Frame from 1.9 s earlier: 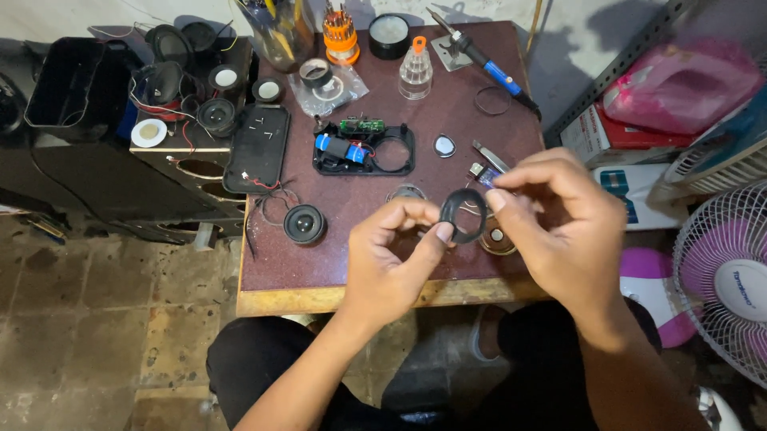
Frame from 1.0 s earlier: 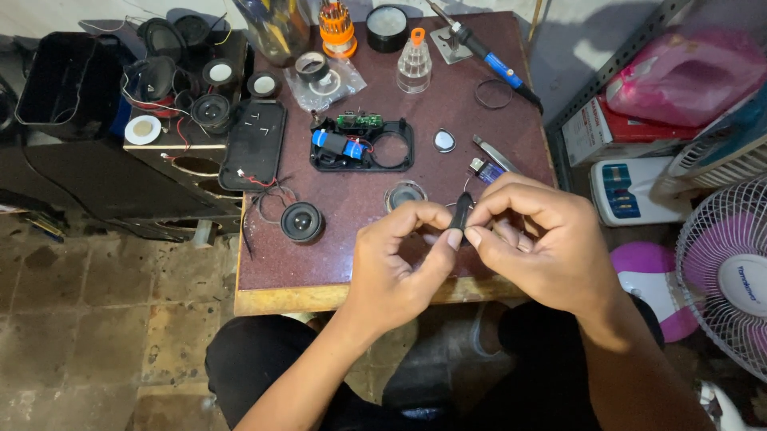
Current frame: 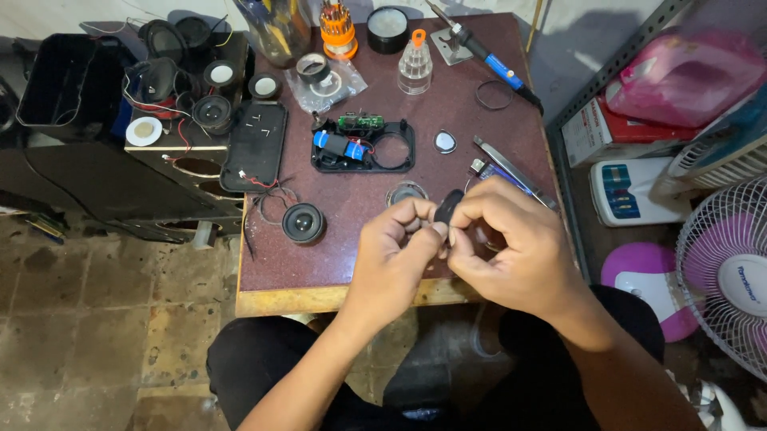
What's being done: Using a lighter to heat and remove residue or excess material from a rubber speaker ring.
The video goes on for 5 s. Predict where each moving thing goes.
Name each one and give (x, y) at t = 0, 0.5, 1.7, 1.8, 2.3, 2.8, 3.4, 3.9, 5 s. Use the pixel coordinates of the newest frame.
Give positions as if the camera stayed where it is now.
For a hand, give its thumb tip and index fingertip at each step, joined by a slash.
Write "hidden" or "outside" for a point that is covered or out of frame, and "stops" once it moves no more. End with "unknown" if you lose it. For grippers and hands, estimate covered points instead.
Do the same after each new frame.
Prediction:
black rubber speaker ring: (448, 212) (450, 211) (460, 219) (461, 220) (475, 214) (463, 209) (437, 188) (425, 180) (429, 175)
purple lighter: (493, 174) (493, 174) (493, 174) (493, 174) (493, 174) (493, 174) (493, 174) (506, 168) (471, 204)
left hand: (440, 230)/(443, 235) (442, 226)/(445, 229) (450, 229)/(460, 233) (449, 228)/(456, 231) (452, 230)/(454, 236) (462, 232)/(441, 228) (416, 197)/(430, 191) (406, 193)/(408, 181) (415, 186)/(413, 183)
right hand: (462, 226)/(461, 231) (464, 223)/(463, 230) (474, 225)/(474, 227) (475, 223)/(480, 227) (552, 174)/(547, 165) (484, 210)/(480, 185) (499, 173)/(502, 156) (484, 177)/(500, 161) (447, 216)/(441, 187)

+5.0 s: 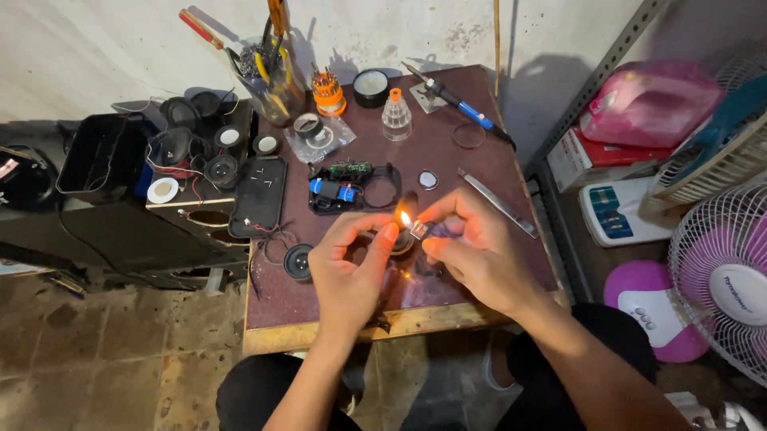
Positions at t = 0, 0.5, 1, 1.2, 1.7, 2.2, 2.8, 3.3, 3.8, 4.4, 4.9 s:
black rubber speaker ring: (406, 212) (408, 213) (409, 215) (410, 215) (406, 214) (399, 214) (424, 229) stops
purple lighter: (436, 235) (443, 232) (441, 239) (451, 228) (451, 229) (484, 197) (471, 200) (457, 203) stops
left hand: (395, 222)/(392, 219) (395, 227)/(394, 221) (397, 224)/(395, 220) (398, 226)/(396, 223) (397, 227)/(397, 223) (380, 221)/(386, 218) (403, 239)/(402, 230) (406, 232)/(404, 221) (411, 236)/(403, 221) (409, 233)/(401, 225) (404, 232)/(404, 233)
right hand: (428, 246)/(421, 221) (435, 240)/(429, 216) (430, 247)/(424, 220) (443, 235)/(436, 212) (443, 236)/(435, 212) (475, 205)/(468, 181) (455, 204)/(437, 203) (443, 220)/(435, 217) (441, 222)/(432, 221) (440, 210)/(429, 209) (449, 209)/(437, 207)

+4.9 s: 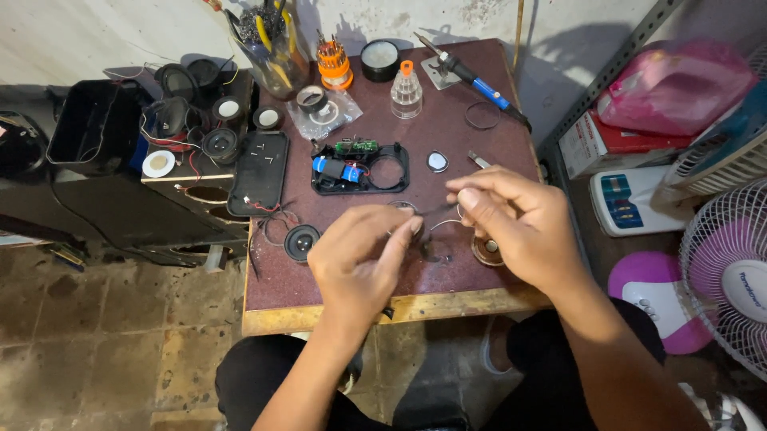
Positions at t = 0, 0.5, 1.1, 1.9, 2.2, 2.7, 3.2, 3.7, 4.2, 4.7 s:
black rubber speaker ring: (437, 212) (448, 215) (432, 226) (428, 245) (426, 246) (433, 230) (430, 233) (436, 226) (440, 220) (430, 235)
left hand: (413, 217)/(413, 218) (424, 250)/(439, 247) (418, 216)/(418, 206) (423, 221)/(426, 217) (416, 221)/(424, 215) (420, 222)/(422, 213) (423, 219)/(417, 212) (425, 226)/(424, 212) (413, 216)/(425, 213) (417, 220)/(422, 209)
right hand: (462, 193)/(449, 191) (475, 203)/(468, 218) (456, 214)/(448, 223) (451, 224)/(445, 228) (452, 226)/(444, 232) (461, 213)/(452, 217) (454, 215)/(450, 218) (458, 204)/(452, 211) (464, 197)/(456, 204) (449, 212)/(449, 223)

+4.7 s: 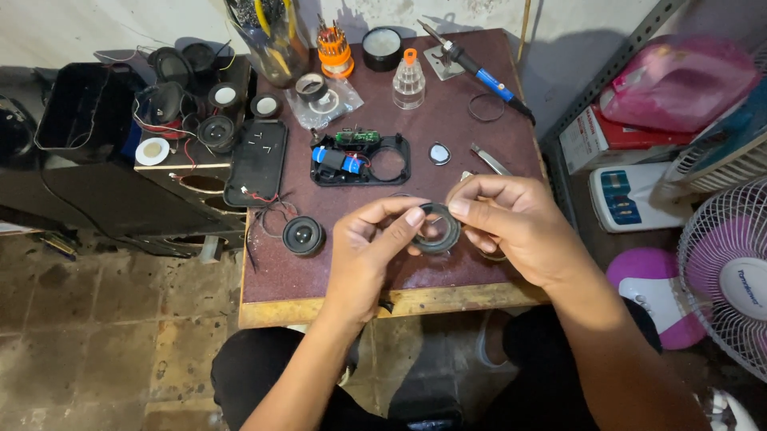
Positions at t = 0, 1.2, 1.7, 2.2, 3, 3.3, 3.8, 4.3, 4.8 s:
black rubber speaker ring: (434, 229) (446, 206) (442, 203) (439, 204) (435, 203) (432, 198) (446, 213) (461, 240) (457, 236)
purple lighter: (479, 182) (479, 182) (479, 182) (479, 182) (479, 182) (488, 187) (491, 170) (486, 203) (502, 223)
left hand: (421, 214)/(426, 201) (429, 209)/(433, 200) (419, 207)/(422, 203) (418, 207)/(421, 205) (411, 206)/(416, 206) (411, 206)/(413, 202) (419, 209)/(423, 212) (434, 230)/(434, 233) (428, 225)/(432, 232)
right hand: (454, 205)/(453, 217) (474, 189)/(466, 194) (476, 183)/(461, 193) (469, 201)/(462, 202) (484, 180)/(475, 176) (495, 186)/(496, 164) (469, 181)/(481, 150) (465, 172)/(460, 195) (482, 204)/(488, 232)

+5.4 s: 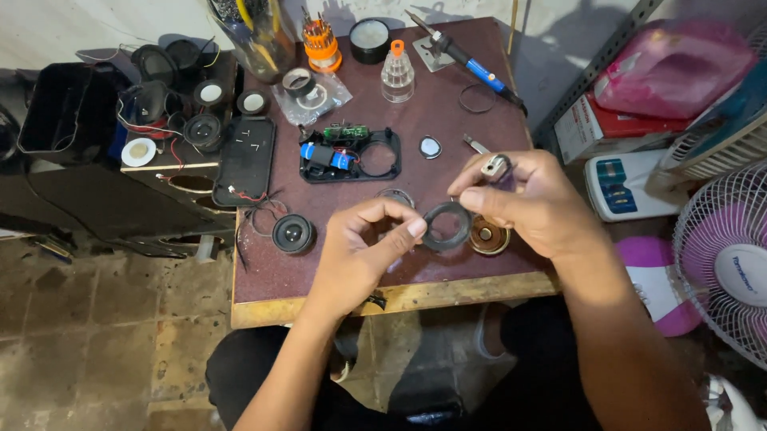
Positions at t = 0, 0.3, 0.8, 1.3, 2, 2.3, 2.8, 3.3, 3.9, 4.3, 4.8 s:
black rubber speaker ring: (446, 226) (440, 223) (424, 226) (418, 227) (417, 226) (418, 227) (418, 226) (410, 222) (410, 222) (386, 206) (388, 208)
purple lighter: (501, 177) (489, 182) (468, 184) (464, 185) (461, 186) (461, 186) (465, 184) (469, 185) (467, 186) (459, 211) (441, 232)
left hand: (423, 225)/(423, 227) (417, 215)/(416, 217) (424, 211)/(418, 203) (427, 220)/(424, 212) (426, 220)/(424, 216) (430, 220)/(426, 218) (425, 214)/(426, 211) (416, 211)/(417, 208) (418, 211)/(416, 207) (384, 194)/(382, 193) (386, 197)/(384, 196)
right hand: (464, 201)/(459, 191) (453, 204)/(453, 197) (438, 205)/(433, 202) (433, 205)/(430, 205) (433, 205)/(431, 209) (431, 205)/(431, 210) (436, 201)/(429, 205) (441, 209)/(432, 204) (441, 208)/(432, 208) (439, 172)/(435, 217) (422, 206)/(422, 241)

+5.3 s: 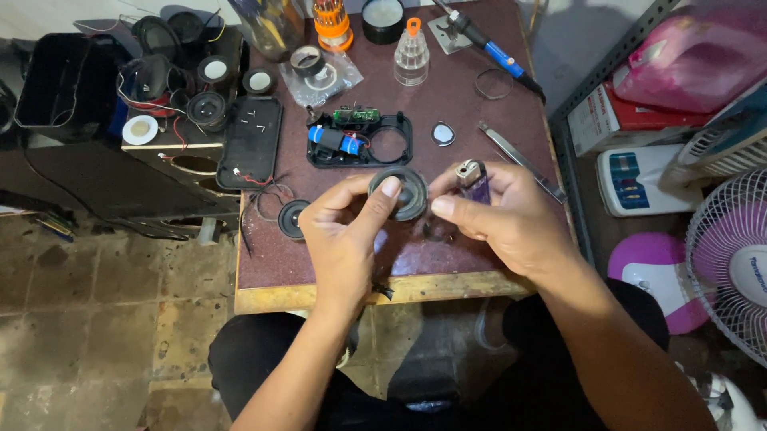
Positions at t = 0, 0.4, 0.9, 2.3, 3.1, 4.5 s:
black rubber speaker ring: (398, 194) (405, 198) (405, 200) (433, 195) (432, 193) (417, 200)
purple lighter: (476, 187) (474, 187) (472, 189) (498, 175) (499, 174) (491, 188)
left hand: (396, 183)/(394, 181) (408, 184)/(404, 181) (408, 186)/(405, 182) (396, 192)/(412, 183) (409, 199)/(420, 187) (432, 207)/(432, 207)
right hand: (434, 209)/(433, 197) (435, 211)/(433, 201) (434, 213)/(432, 205) (460, 204)/(454, 189) (463, 204)/(456, 191) (443, 209)/(444, 199)

